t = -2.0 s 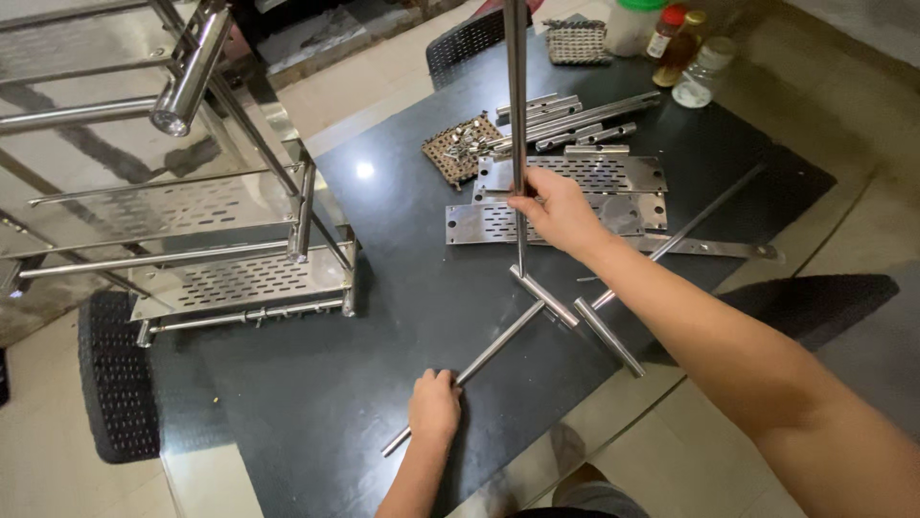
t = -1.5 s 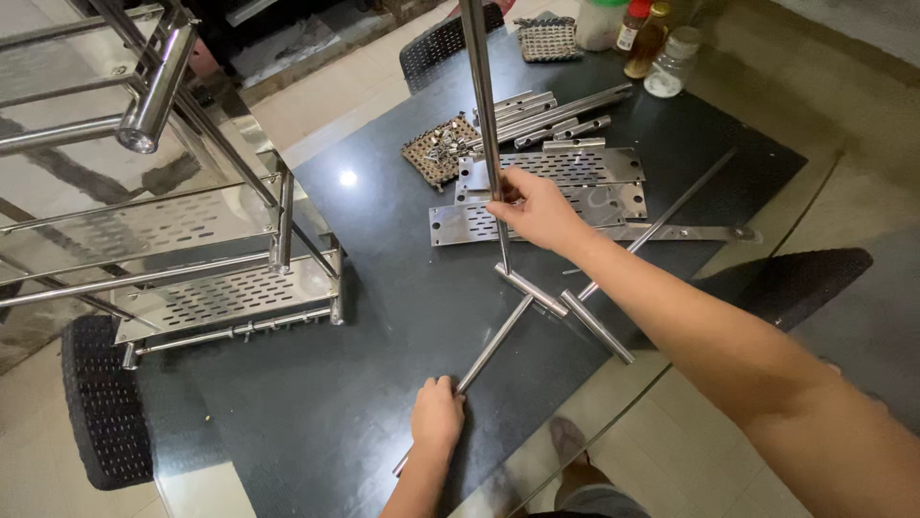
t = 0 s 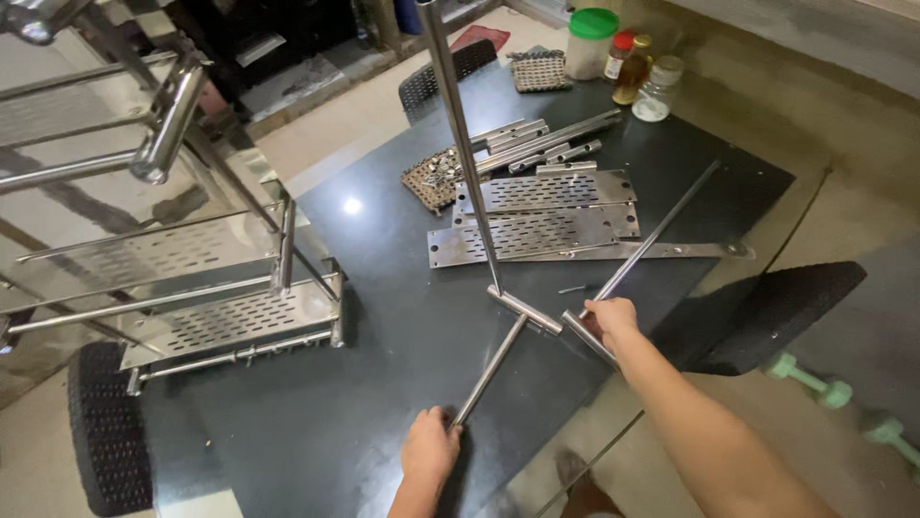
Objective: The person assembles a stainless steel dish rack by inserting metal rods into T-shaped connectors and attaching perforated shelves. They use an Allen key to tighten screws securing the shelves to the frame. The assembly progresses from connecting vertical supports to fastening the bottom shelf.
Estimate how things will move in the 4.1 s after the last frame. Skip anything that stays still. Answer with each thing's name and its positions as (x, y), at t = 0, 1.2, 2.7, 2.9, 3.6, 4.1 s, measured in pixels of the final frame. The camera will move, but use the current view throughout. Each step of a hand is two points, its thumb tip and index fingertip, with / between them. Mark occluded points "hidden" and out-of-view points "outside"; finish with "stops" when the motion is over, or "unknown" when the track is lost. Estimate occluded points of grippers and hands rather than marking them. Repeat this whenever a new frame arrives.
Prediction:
long steel rod: (463, 144) (445, 180) (447, 194) (403, 214) stops
long steel rod: (654, 235) (144, 299) (129, 338) (148, 291) (535, 300) (544, 310)
shorter steel rod: (471, 400) (418, 496) (393, 469) outside stops
short steel connector tube: (525, 309) (507, 336) (492, 334) (449, 373) stops
short steel connector tube: (592, 340) outside outside outside (344, 502) (332, 493)
left hand: (458, 430)/(445, 421) (330, 399)/(321, 383) (294, 412)/(290, 393) (330, 403)/(322, 373) (357, 416)/(378, 410) (346, 412)/(361, 402)
right hand: (585, 300)/(586, 305) (431, 435)/(438, 418) (419, 461)/(427, 435) (364, 434)/(365, 402) (391, 350)/(398, 394) (414, 341)/(407, 378)

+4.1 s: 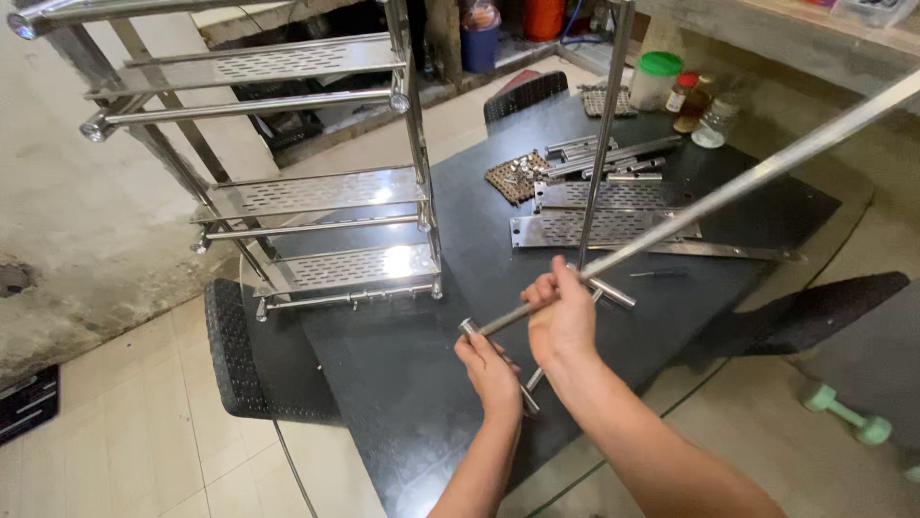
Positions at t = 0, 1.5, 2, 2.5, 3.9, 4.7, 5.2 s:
long steel rod: (712, 201) (715, 262) (765, 257) (705, 282) (692, 215) (502, 277) (494, 326)
shorter steel rod: (536, 377) (536, 377) (536, 377) (536, 377) (536, 377) (536, 377) (554, 351)
short steel connector tube: (500, 367) (514, 379) (425, 434) (498, 364) (508, 343) (430, 394) (410, 411)
left hand: (476, 333)/(482, 330) (499, 320)/(512, 339) (433, 354)/(458, 363) (463, 318)/(503, 307) (483, 306)/(503, 306) (444, 407)/(434, 394) (418, 430)/(405, 414)
right hand: (562, 258)/(559, 284) (621, 262)/(615, 297) (815, 206)/(788, 257) (643, 273)/(642, 317) (566, 275)/(575, 308) (469, 312)/(477, 323) (609, 289)/(611, 276)

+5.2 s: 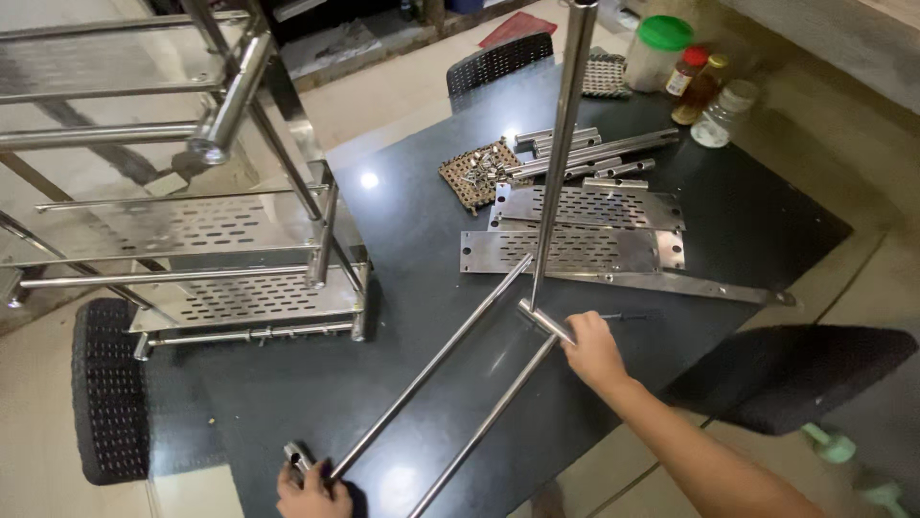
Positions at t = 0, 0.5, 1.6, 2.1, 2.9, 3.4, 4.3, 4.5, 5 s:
long steel rod: (558, 155) (646, 144) (767, 110) (720, 165) (723, 183) (751, 123) (756, 184) (761, 190) (774, 199)
shorter steel rod: (482, 429) (493, 448) (459, 441) (490, 462) stops
short steel connector tube: (549, 324) (548, 333) (583, 314) (577, 356) (580, 352) (598, 384) (552, 361) (555, 357) (560, 351)
left hand: (331, 485)/(319, 464) (556, 361)/(542, 355) (546, 365)/(538, 362) (541, 318)/(550, 311) (560, 296)/(562, 306) (534, 323)/(554, 320) (494, 321)/(506, 309) (503, 314)/(512, 304) (513, 310)/(523, 307)
right hand: (564, 342)/(569, 326) (566, 355)/(559, 333) (574, 289)/(566, 290) (573, 297)/(573, 296) (633, 213)/(623, 243) (647, 187)/(637, 241) (631, 231)/(641, 274) (634, 239)/(642, 282) (615, 266)/(628, 303)

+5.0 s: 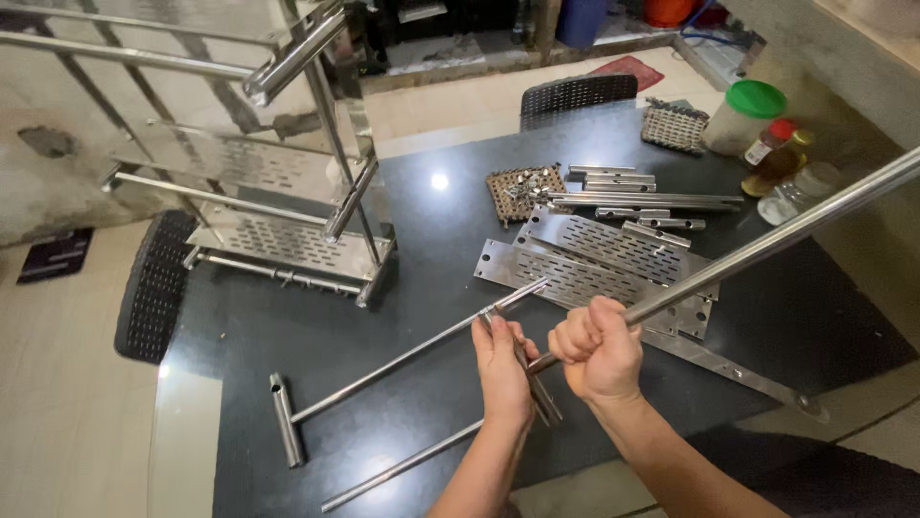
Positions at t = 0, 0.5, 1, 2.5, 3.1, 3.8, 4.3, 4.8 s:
long steel rod: (733, 259) (700, 212) (639, 360) (688, 301) (600, 317) (563, 339) (549, 338) (544, 345)
shorter steel rod: (428, 453) (428, 453) (428, 453) (428, 453) (428, 453) (428, 453) (427, 427) (514, 429)
short steel connector tube: (525, 367) (478, 385) (415, 362) (471, 361) (429, 392) (418, 389) (413, 389) (387, 398)
left hand: (496, 317)/(508, 318) (445, 334)/(461, 334) (382, 317)/(411, 306) (461, 325)/(477, 322) (443, 372)/(430, 370) (435, 373)/(420, 373) (426, 372)/(417, 374) (369, 373)/(366, 368)
right hand: (597, 299)/(602, 340) (646, 260)/(602, 272) (703, 381)/(704, 360) (589, 344)/(585, 331) (528, 358)/(526, 352) (522, 367)/(518, 360) (464, 455)/(455, 437) (542, 445)/(535, 424)

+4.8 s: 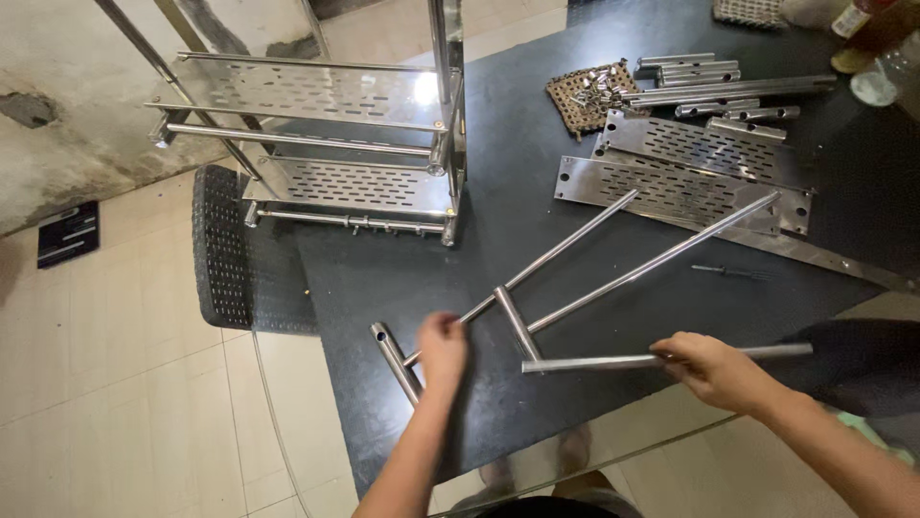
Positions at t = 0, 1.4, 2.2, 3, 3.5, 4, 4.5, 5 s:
long steel rod: (654, 260) (654, 260) (654, 260) (654, 260) (654, 260) (654, 260) (655, 281) (692, 238)
long steel rod: (520, 276) (509, 285) (509, 289) (505, 290) (508, 292) (488, 303) (453, 320) (528, 307)
shorter steel rod: (667, 358) (333, 329) (392, 243) (302, 293) (346, 262) (329, 307) (298, 323) (392, 319)
short steel connector tube: (519, 325) (519, 325) (519, 325) (519, 325) (519, 325) (519, 325) (513, 343) (590, 266)
short steel connector tube: (398, 366) (388, 372) (386, 376) (383, 376) (385, 378) (348, 398) (302, 427) (396, 428)
left hand: (458, 322)/(452, 317) (409, 351)/(387, 346) (410, 354)/(381, 343) (410, 357)/(376, 335) (413, 358)/(378, 334) (370, 338)/(339, 299) (351, 299)/(351, 285) (447, 302)/(443, 287)
right hand: (664, 369)/(651, 350) (353, 343)/(350, 336) (395, 283)/(395, 275) (344, 328)/(343, 320) (361, 307)/(362, 297) (354, 334)/(351, 325) (501, 347)/(519, 302) (591, 294)/(597, 244)

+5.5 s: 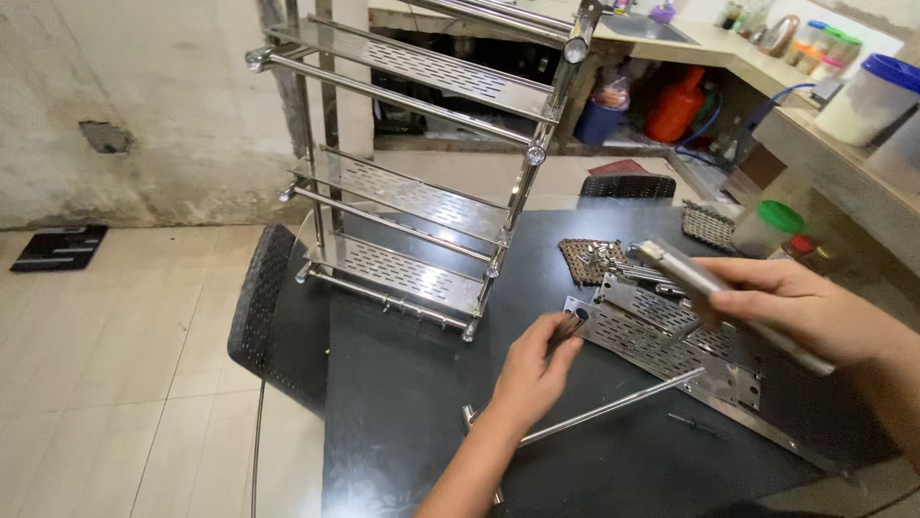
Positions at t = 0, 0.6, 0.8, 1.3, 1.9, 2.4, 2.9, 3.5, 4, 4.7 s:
long steel rod: (747, 288) (713, 287) (717, 285) (724, 281) (679, 294) (721, 273) (711, 278) (725, 302) (774, 302) (673, 257)
long steel rod: (604, 410) (600, 402) (582, 401) (553, 394) (561, 390) (566, 394) (592, 399) (658, 395) (686, 385) (771, 307)
shorter steel rod: (532, 367) (529, 349) (526, 354) (502, 367) (500, 366) (504, 362) (522, 362) (544, 363) (566, 358) (524, 379)
short steel connector tube: (736, 307) (616, 323) (603, 329) (620, 336) (583, 328) (575, 318) (599, 316) (782, 343) outside (623, 416)
short steel connector tube: (482, 453) (477, 445) (469, 444) (450, 432) (450, 437) (456, 438) (496, 452) (550, 438) (583, 430) (601, 399)
small black-handled screwdriver: (696, 426) (696, 426) (696, 426) (696, 426) (696, 426) (696, 426) (696, 426) (705, 474) (619, 395) (727, 324)
left hand: (578, 340)/(571, 321) (579, 320)/(577, 302) (577, 319)/(578, 303) (579, 323)/(577, 304) (569, 318)/(573, 299) (581, 271)/(587, 305) (580, 278)/(577, 296) (565, 297)/(566, 316) (572, 311)/(574, 328) (442, 364)/(468, 364)
right hand: (713, 301)/(680, 271) (600, 337)/(591, 275) (593, 336)/(586, 275) (614, 328)/(600, 301) (594, 353)/(590, 281) (591, 347)/(581, 283) (619, 343)/(631, 285) (699, 459)/(722, 461) (605, 397)/(610, 422) (704, 327)/(714, 328)

